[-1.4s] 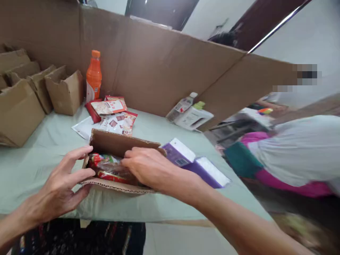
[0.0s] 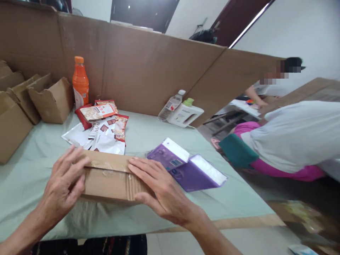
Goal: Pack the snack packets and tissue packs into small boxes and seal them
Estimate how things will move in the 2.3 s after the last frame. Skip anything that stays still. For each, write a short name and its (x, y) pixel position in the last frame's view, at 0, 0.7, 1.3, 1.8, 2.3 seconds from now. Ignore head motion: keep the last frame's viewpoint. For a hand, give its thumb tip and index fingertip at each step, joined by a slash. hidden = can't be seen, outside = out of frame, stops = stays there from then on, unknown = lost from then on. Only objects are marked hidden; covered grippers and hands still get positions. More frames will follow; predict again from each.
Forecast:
small cardboard box: (110, 177) (111, 180) (110, 188) (155, 245) outside
left hand: (80, 172)/(90, 158) (77, 174)/(92, 167) (74, 180)/(89, 171) (116, 234)/(130, 206) (174, 213)/(186, 191)
right hand: (134, 194)/(125, 163) (135, 220)/(125, 176) (133, 207)/(116, 182) outside/(171, 245) outside

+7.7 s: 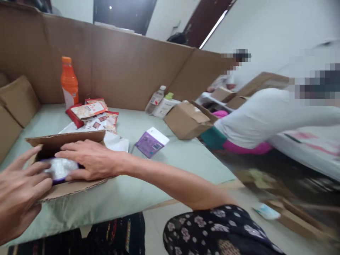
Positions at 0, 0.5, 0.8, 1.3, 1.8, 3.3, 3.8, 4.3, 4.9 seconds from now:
small cardboard box: hidden hidden hidden (56, 169) (53, 167) (66, 149) (75, 166) (177, 195) (223, 148)
purple tissue pack: (152, 142) (159, 140) (152, 130) (92, 154) (87, 157) hidden hidden hidden hidden
right hand: (69, 175)/(60, 156) (159, 137)/(162, 134) (155, 139)/(129, 123) (103, 163)/(92, 147) (88, 171)/(85, 159) (100, 184)/(89, 159) (96, 198)/(80, 175) (196, 230)/(173, 197) (234, 152)/(234, 148)

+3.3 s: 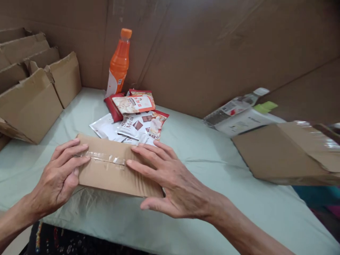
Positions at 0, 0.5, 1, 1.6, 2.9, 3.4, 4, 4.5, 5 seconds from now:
small cardboard box: (117, 167) (131, 207) outside outside (324, 211) stops
small cardboard box: (28, 106) hidden hidden hidden (27, 111) (62, 137) (128, 186) stops
red and cream Three Squirrels pouch: (134, 103) (134, 103) (134, 103) (134, 103) (134, 103) (134, 103) (134, 103) (156, 89) hidden
white Super Meal pouch: (148, 140) (148, 140) (148, 140) (148, 140) (138, 149) (151, 145) (148, 144) stops
right hand: (137, 208)/(125, 165) (127, 224)/(112, 184) outside outside (144, 161)/(144, 150) (153, 158)/(153, 149) (144, 132)/(148, 119) (162, 86)/(157, 87) unknown

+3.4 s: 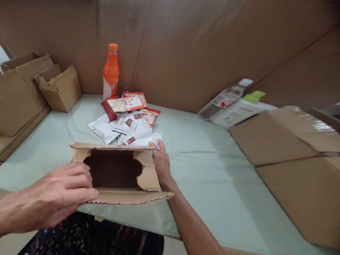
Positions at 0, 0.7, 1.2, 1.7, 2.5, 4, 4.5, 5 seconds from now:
small cardboard box: (65, 133) (114, 166) (114, 166) (114, 166) (115, 162) hidden hidden (121, 175)
red and cream Three Squirrels pouch: (126, 103) (126, 103) (141, 91) (284, 81) (137, 151) (128, 178) stops
white Super Meal pouch: (142, 139) (136, 137) (136, 137) (136, 137) (136, 137) (136, 137) (140, 142) (264, 76)
right hand: (147, 152)/(147, 144) (135, 128)/(138, 116) (144, 88)/(142, 89) (307, 93)/(268, 89) (139, 144)/(133, 138) (125, 160)/(118, 161) (142, 141)/(142, 134) (222, 129)/(224, 120)

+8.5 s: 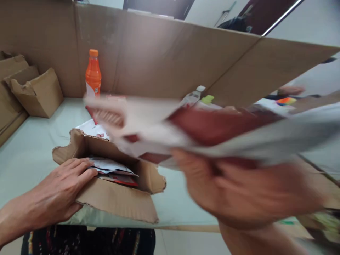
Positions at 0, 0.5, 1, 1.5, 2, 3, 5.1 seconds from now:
small cardboard box: (112, 174) (114, 171) (116, 167) (113, 163) (110, 164) (190, 176) (209, 128)
white Super Meal pouch: hidden (106, 164) (115, 156) (115, 156) hidden hidden hidden
left hand: (75, 196)/(97, 178) (77, 195)/(95, 182) (72, 181)/(69, 150) (76, 171)/(83, 163) (84, 159)/(92, 146) unknown

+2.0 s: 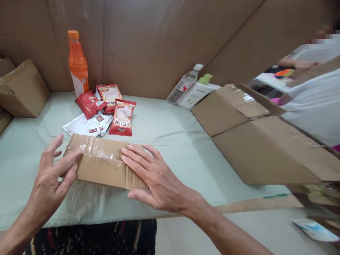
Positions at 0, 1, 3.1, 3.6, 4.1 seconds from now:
small cardboard box: (104, 161) (186, 163) (203, 112) stops
small cardboard box: (22, 89) hidden hidden hidden (116, 180)
right hand: (125, 193)/(117, 158) (217, 184)/(213, 162) (122, 138)/(125, 128) stops

